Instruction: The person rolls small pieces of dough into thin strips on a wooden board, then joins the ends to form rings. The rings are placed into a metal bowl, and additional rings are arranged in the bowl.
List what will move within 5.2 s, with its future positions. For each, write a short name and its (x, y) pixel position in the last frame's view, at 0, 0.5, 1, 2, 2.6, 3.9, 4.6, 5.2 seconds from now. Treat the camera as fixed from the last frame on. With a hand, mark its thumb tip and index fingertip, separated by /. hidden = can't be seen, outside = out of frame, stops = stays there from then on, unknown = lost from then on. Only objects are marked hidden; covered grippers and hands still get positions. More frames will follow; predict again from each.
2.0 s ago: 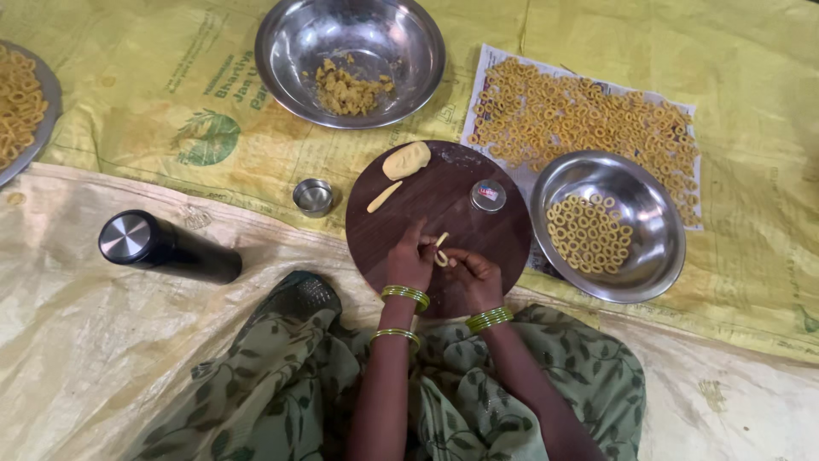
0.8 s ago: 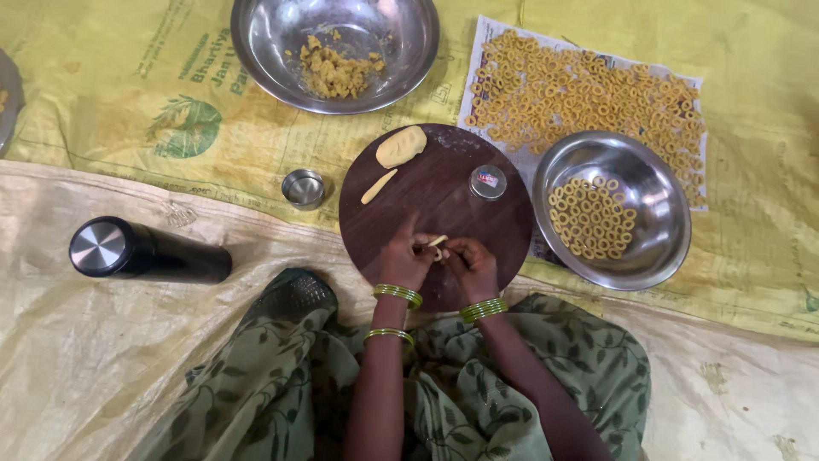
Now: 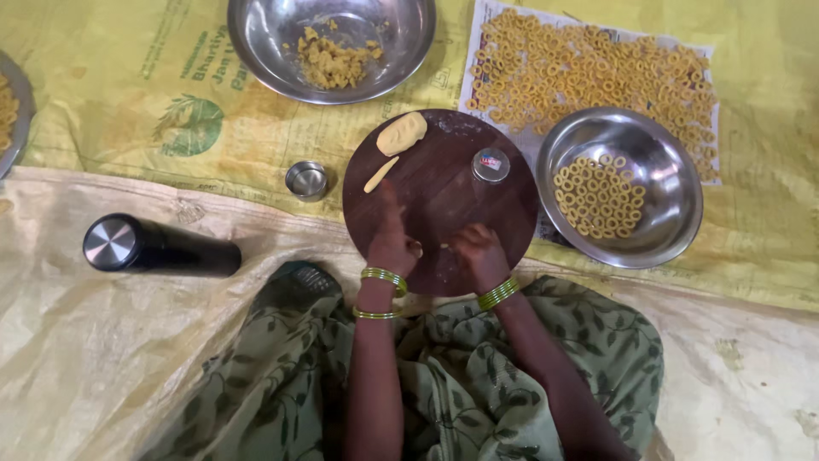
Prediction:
thin dough strip ring: (445, 246) (464, 215) (464, 215) (464, 215) (464, 215) (455, 229) (449, 232) (449, 232)
left hand: (413, 247)/(380, 184) (429, 230)/(391, 200) (435, 230)/(405, 201) (435, 233)/(401, 196) (429, 226)/(395, 195) (438, 221)/(448, 228) (439, 224)/(442, 221) (443, 231)/(446, 221)
right hand: (455, 250)/(444, 238) (449, 233)/(446, 213) (449, 234)/(444, 220) (450, 233)/(447, 220) (502, 207)/(506, 196) (472, 222)/(468, 216) (463, 227)/(458, 223) (458, 232)/(455, 225)

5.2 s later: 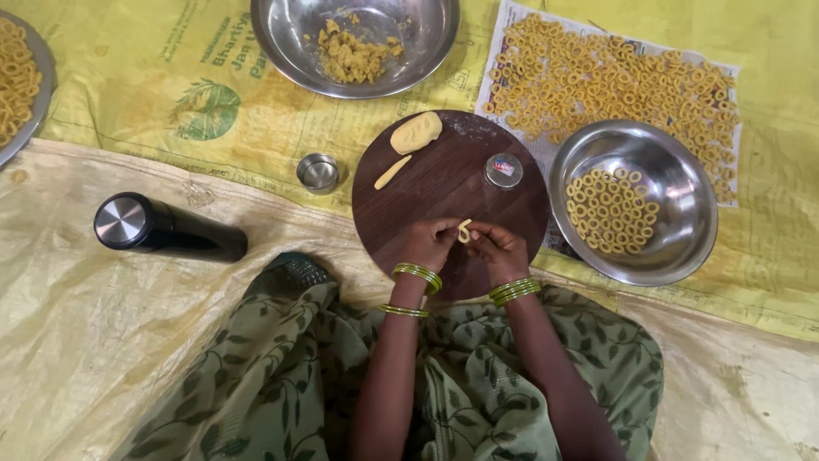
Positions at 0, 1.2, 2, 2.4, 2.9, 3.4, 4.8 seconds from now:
thin dough strip ring: (463, 232) (455, 240) (437, 232) (438, 234) (454, 231) stops
left hand: (457, 230)/(461, 221) (462, 243)/(447, 239) (438, 228)/(431, 224) (437, 233)/(430, 232) (445, 231)/(449, 230) (446, 234)/(448, 236) (456, 238)/(448, 231)
right hand: (473, 233)/(470, 225) (460, 243)/(462, 234) (452, 251)/(471, 211) (462, 236)/(471, 231) (463, 232)/(458, 226) (460, 234)/(455, 226) (481, 226)/(478, 217)

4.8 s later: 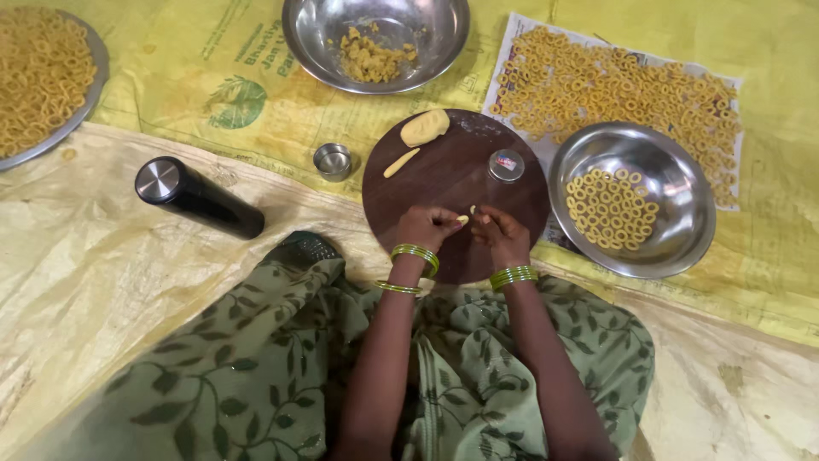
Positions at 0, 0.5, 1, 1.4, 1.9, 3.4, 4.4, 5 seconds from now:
small dough ring: hidden (435, 217) (435, 217) (435, 217) (435, 217) (435, 217) (420, 271) hidden
thin dough strip ring: (462, 219) (542, 190) (508, 211) (482, 227) (465, 236) (442, 245) (455, 227) (452, 236)
left hand: (460, 224)/(453, 218) (536, 188)/(527, 183) (519, 209)/(531, 182) (475, 221)/(472, 218) (457, 238)/(458, 238) (443, 246)/(439, 245) (434, 244)/(435, 258) (443, 238)/(445, 242)
right hand: (486, 216)/(484, 209) (536, 213)/(534, 209) (516, 224)/(515, 215) (499, 220)/(485, 212) (474, 232)/(470, 224) (454, 249)/(447, 246) (460, 230)/(460, 224) (460, 241)/(456, 226)

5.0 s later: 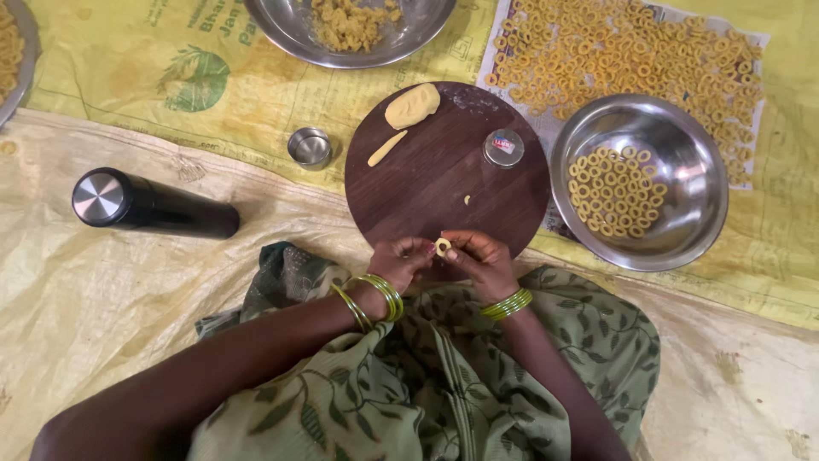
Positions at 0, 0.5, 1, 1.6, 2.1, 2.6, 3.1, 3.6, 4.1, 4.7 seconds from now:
steel bowl of dough rings: (639, 182) (639, 182) (639, 182) (639, 182) (639, 195) (650, 178) (422, 245) (428, 250) stops
small dough ring: hidden hidden hidden (423, 269) (428, 289) (438, 288) (457, 334) (431, 277) (412, 252) (392, 226)
thin dough strip ring: (442, 246) (435, 252) (444, 251) (432, 268) (434, 288) (443, 288) (464, 341) (440, 277) (458, 275) (472, 263)
left hand: (432, 248)/(433, 250) (433, 250)/(431, 253) (439, 249)/(439, 256) (422, 235)/(435, 250) (442, 255)/(448, 266) (451, 254)/(459, 269) (483, 312)/(490, 333) (421, 234)/(443, 249) (434, 263)/(435, 250) (385, 238)/(389, 224)
right hand: (449, 253)/(445, 236) (447, 253)/(440, 237) (448, 253)/(442, 240) (441, 277)/(441, 254) (665, 255)/(679, 280) (649, 256)/(649, 252) (501, 269)/(498, 266) (487, 254)/(491, 233) (455, 284)/(458, 268) (470, 268)/(477, 255)

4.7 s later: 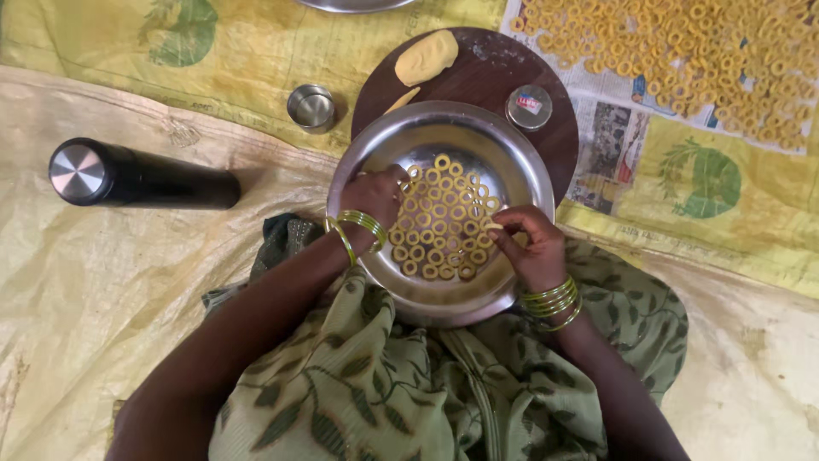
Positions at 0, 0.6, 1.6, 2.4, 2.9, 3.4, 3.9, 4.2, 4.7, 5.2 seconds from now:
steel bowl of dough rings: (440, 214) (440, 214) (440, 214) (440, 214) (440, 214) (440, 214) (440, 214) (448, 211) (415, 215) (398, 224)
left hand: (397, 199)/(401, 182) (390, 191)/(397, 170) (392, 190)/(391, 188) (390, 205)/(381, 201) (396, 204)/(381, 202) (388, 205)/(383, 200) (393, 201)/(380, 195) (386, 183)/(382, 169) (333, 200)/(321, 157) (318, 212)/(299, 167)
right hand: (490, 231)/(498, 219) (485, 230)/(494, 219) (499, 224)/(498, 208) (499, 221)/(498, 211) (497, 223)/(496, 212) (498, 224)/(497, 213) (496, 224)/(497, 212) (503, 221)/(504, 211) (568, 182)/(572, 169) (500, 168)/(496, 157)

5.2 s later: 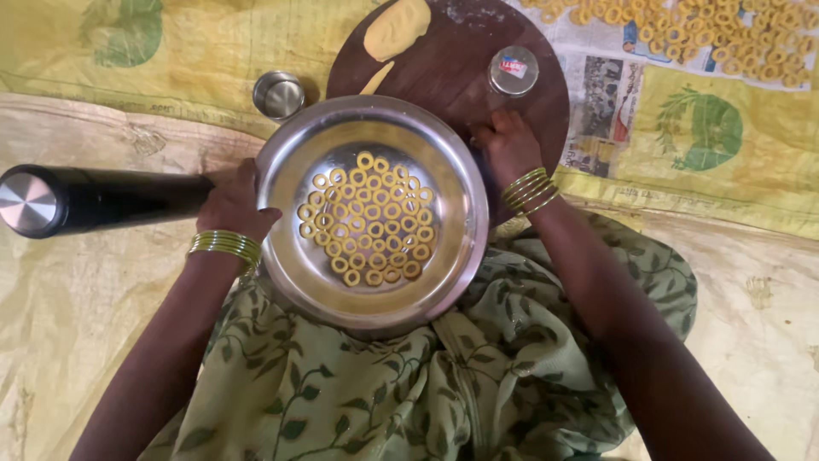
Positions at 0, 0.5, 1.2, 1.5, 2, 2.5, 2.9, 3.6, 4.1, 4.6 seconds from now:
steel bowl of dough rings: (371, 216) (378, 215) (407, 219) stops
tiny dough scrap: hidden hidden (444, 195) (428, 222) (417, 232) (410, 223) (405, 215) (411, 225) (415, 232) hidden
left hand: (280, 215)/(251, 167) (285, 216)/(253, 180) (380, 204)/(377, 172) (428, 252)/(414, 213) (419, 243)/(408, 223) (419, 236)/(411, 221) (404, 220)/(408, 205) (415, 244)/(412, 225) (414, 244)/(417, 206) (424, 251)/(419, 234)
right hand: (479, 141)/(474, 129) (504, 136)/(506, 129) (471, 243)/(449, 187) (463, 301)/(433, 216) (459, 302)/(419, 227) (460, 296)/(421, 231) (462, 259)/(434, 218) (460, 297)/(407, 227) (464, 290)/(415, 222) (462, 294)/(423, 242)

